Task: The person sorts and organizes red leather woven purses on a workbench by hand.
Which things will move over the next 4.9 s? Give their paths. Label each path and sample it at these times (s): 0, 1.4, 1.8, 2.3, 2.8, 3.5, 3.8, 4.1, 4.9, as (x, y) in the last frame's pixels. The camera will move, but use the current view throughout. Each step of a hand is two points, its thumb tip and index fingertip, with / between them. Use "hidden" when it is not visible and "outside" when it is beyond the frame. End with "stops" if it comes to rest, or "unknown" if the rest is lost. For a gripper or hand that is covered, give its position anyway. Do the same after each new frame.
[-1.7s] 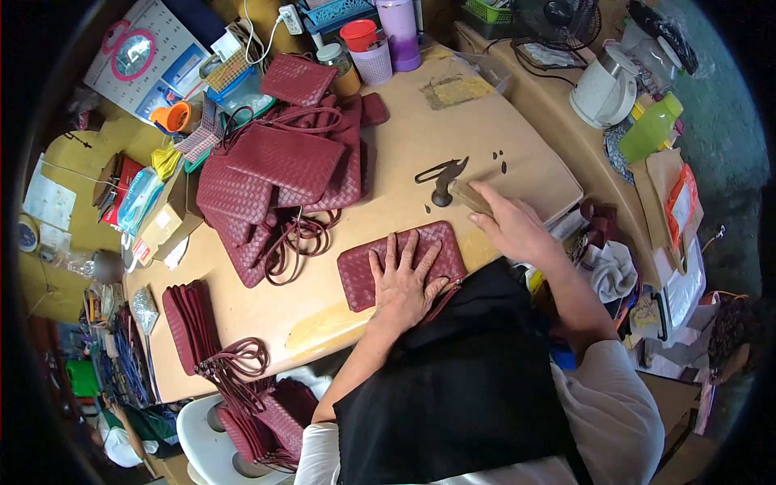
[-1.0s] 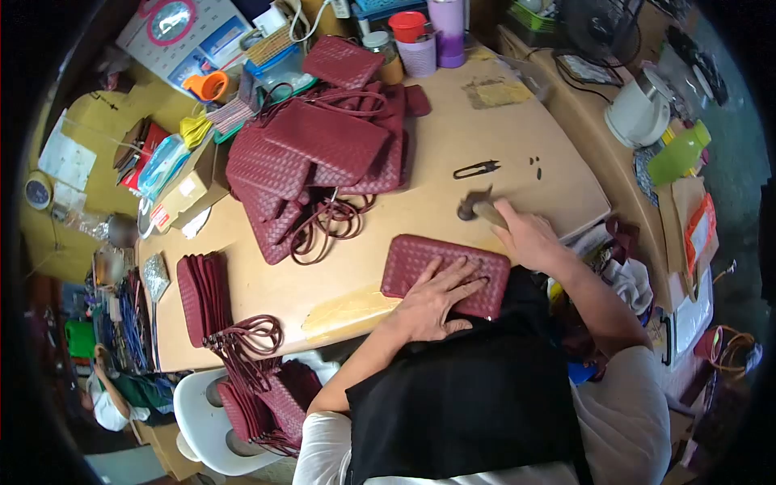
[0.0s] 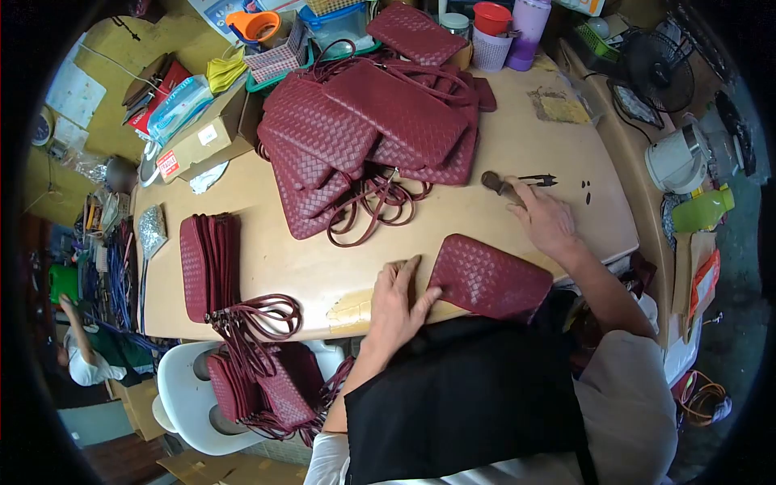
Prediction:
red woven purse with wrist strap: (490, 278) (470, 252) (434, 245) (449, 265) (469, 272) (507, 292) (500, 258) (519, 289) (522, 307)
left hand: (440, 290)/(422, 257) (470, 299)/(457, 267) (467, 297)/(461, 284) (459, 312)/(445, 308) (402, 286)/(389, 291) (516, 325)/(474, 225) (499, 295)/(499, 254) (533, 320)/(548, 287) (487, 265)/(491, 259)
right hand: (505, 214)/(509, 193) (510, 198)/(508, 187) (460, 281)/(456, 273) (479, 305)/(475, 295) (521, 296)/(514, 286) (529, 330)/(490, 214) (493, 278)/(484, 232) (506, 250)/(498, 242) (490, 264)/(498, 252)

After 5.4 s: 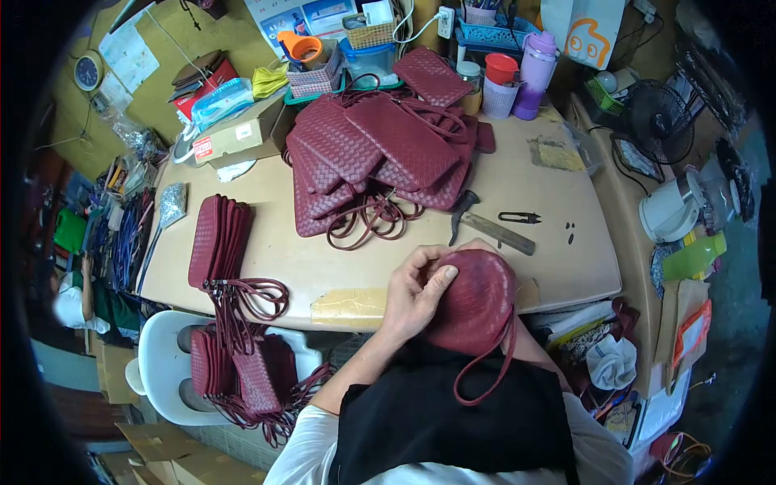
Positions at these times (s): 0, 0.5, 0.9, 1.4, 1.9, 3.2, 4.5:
wooden-handled hammer: (485, 226) (485, 226) (485, 226) (485, 226) (485, 226) (500, 267) (497, 232)
red woven purse with wrist strap: (469, 302) (411, 270) (412, 262) (438, 298) (419, 333) (425, 298) (416, 293)
left hand: (453, 269)/(452, 265) (348, 238)/(363, 237) (341, 243)/(343, 230) (368, 284)/(357, 290) (358, 271)/(351, 269) (422, 332)/(418, 297) (376, 300)/(372, 279)
right hand: (452, 268)/(453, 259) (457, 295)/(452, 275) (450, 317)/(459, 264) (474, 281)/(474, 274) (484, 295)/(495, 306) (498, 279)/(512, 270) (438, 287)/(448, 273)

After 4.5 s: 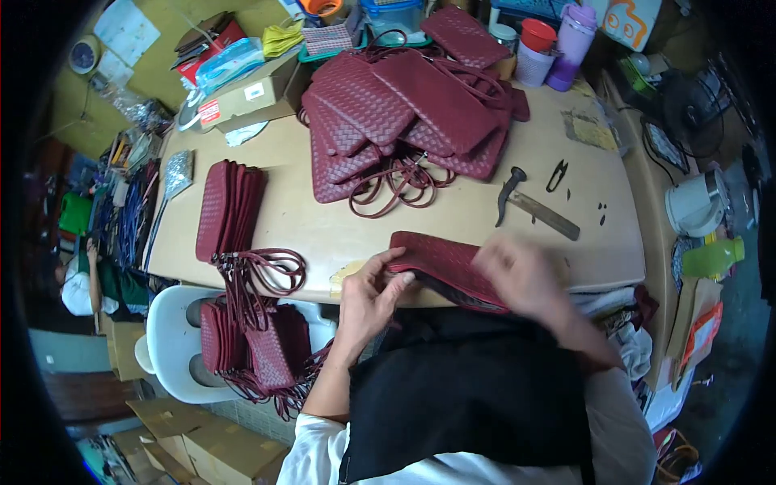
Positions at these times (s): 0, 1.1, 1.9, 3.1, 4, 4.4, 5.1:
wooden-handled hammer: (531, 207) (531, 207) (531, 207) (531, 207) (531, 207) (541, 212) (538, 151)
red woven purse with wrist strap: (451, 270) (415, 282) (464, 250) (461, 205) (458, 217) hidden hidden
stack of red woven purses: (232, 211) (232, 211) (239, 213) (465, 252) (464, 259) (459, 292) (479, 268)
red woven purse with wrist strap: (464, 38) (464, 38) (464, 38) (464, 38) (374, 10) (339, 79) (339, 79)
left hand: (407, 277)/(402, 253) (358, 255)/(355, 251) (226, 223)/(227, 210) (397, 183)/(400, 164) (365, 9)/(359, 4) (499, 186)/(518, 177) (473, 290)/(523, 209)
right hand: (476, 266)/(487, 250) (466, 270)/(465, 249) (485, 276)/(482, 241) (487, 279)/(491, 240) (487, 285)/(487, 255) (476, 304)/(477, 287) (493, 283)/(489, 250)

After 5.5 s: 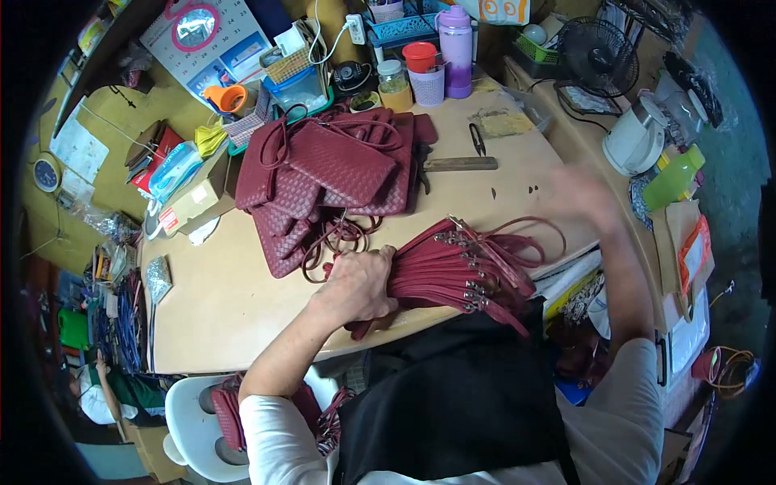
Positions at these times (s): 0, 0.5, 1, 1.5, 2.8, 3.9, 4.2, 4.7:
stack of red woven purses: (418, 274) (401, 269) (409, 261) (408, 261) (383, 265) (382, 275) stops
left hand: (392, 300)/(380, 265) (313, 294)/(300, 243) (308, 283)/(309, 241) (335, 306)/(307, 276) (388, 329)/(376, 324) (388, 337)/(347, 312) (394, 342)/(355, 314) (401, 340)/(373, 325)
right hand: (519, 242)/(511, 189) (430, 293)/(391, 231) (411, 291)/(385, 230) (414, 286)/(386, 228) (379, 273)/(350, 234) (385, 281)/(349, 250) (381, 276)/(346, 242) (394, 277)/(356, 248)

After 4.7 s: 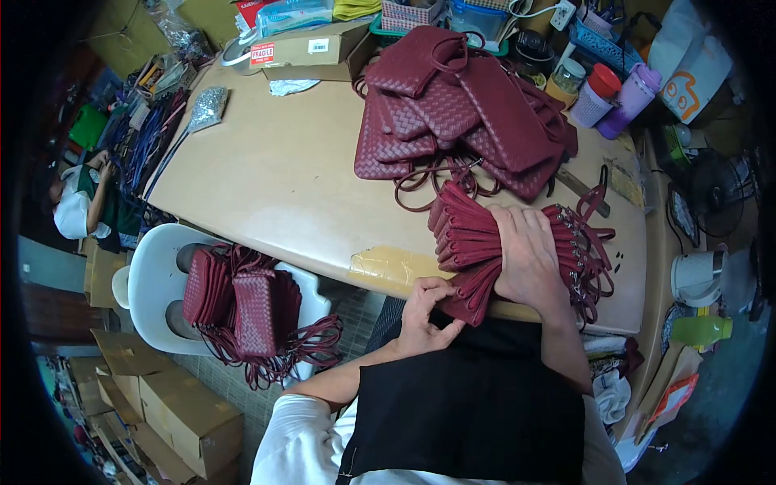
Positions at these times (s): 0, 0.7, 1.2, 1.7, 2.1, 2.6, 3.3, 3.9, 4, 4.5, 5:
stack of red woven purses: (495, 249) (495, 252) (498, 257) (498, 260) (500, 258) (499, 263) (505, 253) (516, 175) (502, 190) (459, 194) (429, 204)
left hand: (463, 318)/(452, 289) (467, 320)/(449, 267) (476, 333)/(434, 252) (460, 323)/(446, 256) (439, 294)/(419, 234) (438, 288)/(433, 258) (434, 225)/(413, 183) (488, 276)/(439, 141) (479, 295)/(452, 162) (441, 235)/(401, 148) (424, 276)/(384, 187)
right hand: (506, 257)/(497, 208) (501, 260)/(498, 212) (505, 264)/(497, 216) (505, 266)/(498, 221) (505, 265)/(499, 219) (505, 268)/(497, 227) (512, 269)/(515, 217) (527, 209)/(549, 161) (539, 217)/(553, 171) (489, 274)/(514, 196) (467, 276)/(475, 205)

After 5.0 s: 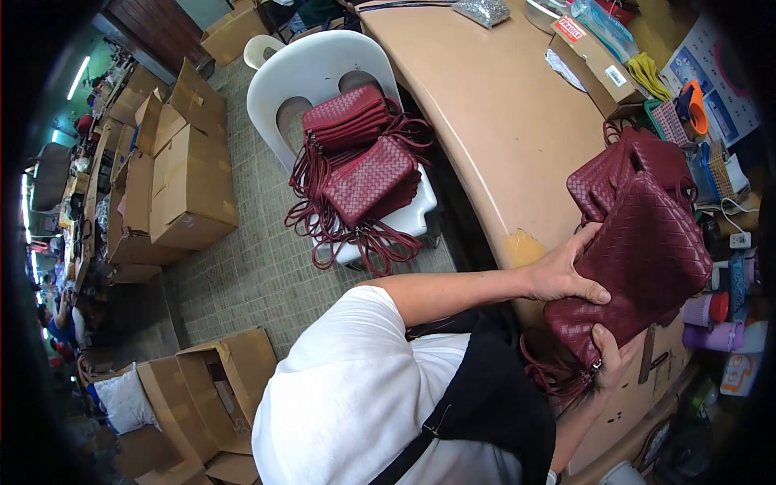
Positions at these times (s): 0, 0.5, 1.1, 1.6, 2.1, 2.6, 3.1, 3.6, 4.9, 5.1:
stack of red woven purses: (630, 267) (615, 276) (568, 292) (575, 305) (580, 282) (558, 183) (587, 177) (572, 210) (504, 320) (509, 334)
left hand: (606, 305)/(613, 225) (591, 297)/(602, 221) (546, 293)/(586, 276) (535, 290)/(573, 266) (528, 278)/(516, 228) (526, 224)/(545, 170) (444, 189)/(514, 182) (509, 231)/(524, 173) (450, 294)/(450, 304) (463, 299)/(460, 310)
right hand: (602, 329)/(635, 293) (585, 336)/(619, 294) (575, 345)/(595, 300) (583, 360)/(609, 308) (587, 341)/(611, 297) (530, 274)/(564, 213) (548, 234)/(564, 192) (628, 295)/(613, 232) (548, 330)/(619, 282) (545, 371)/(586, 299)

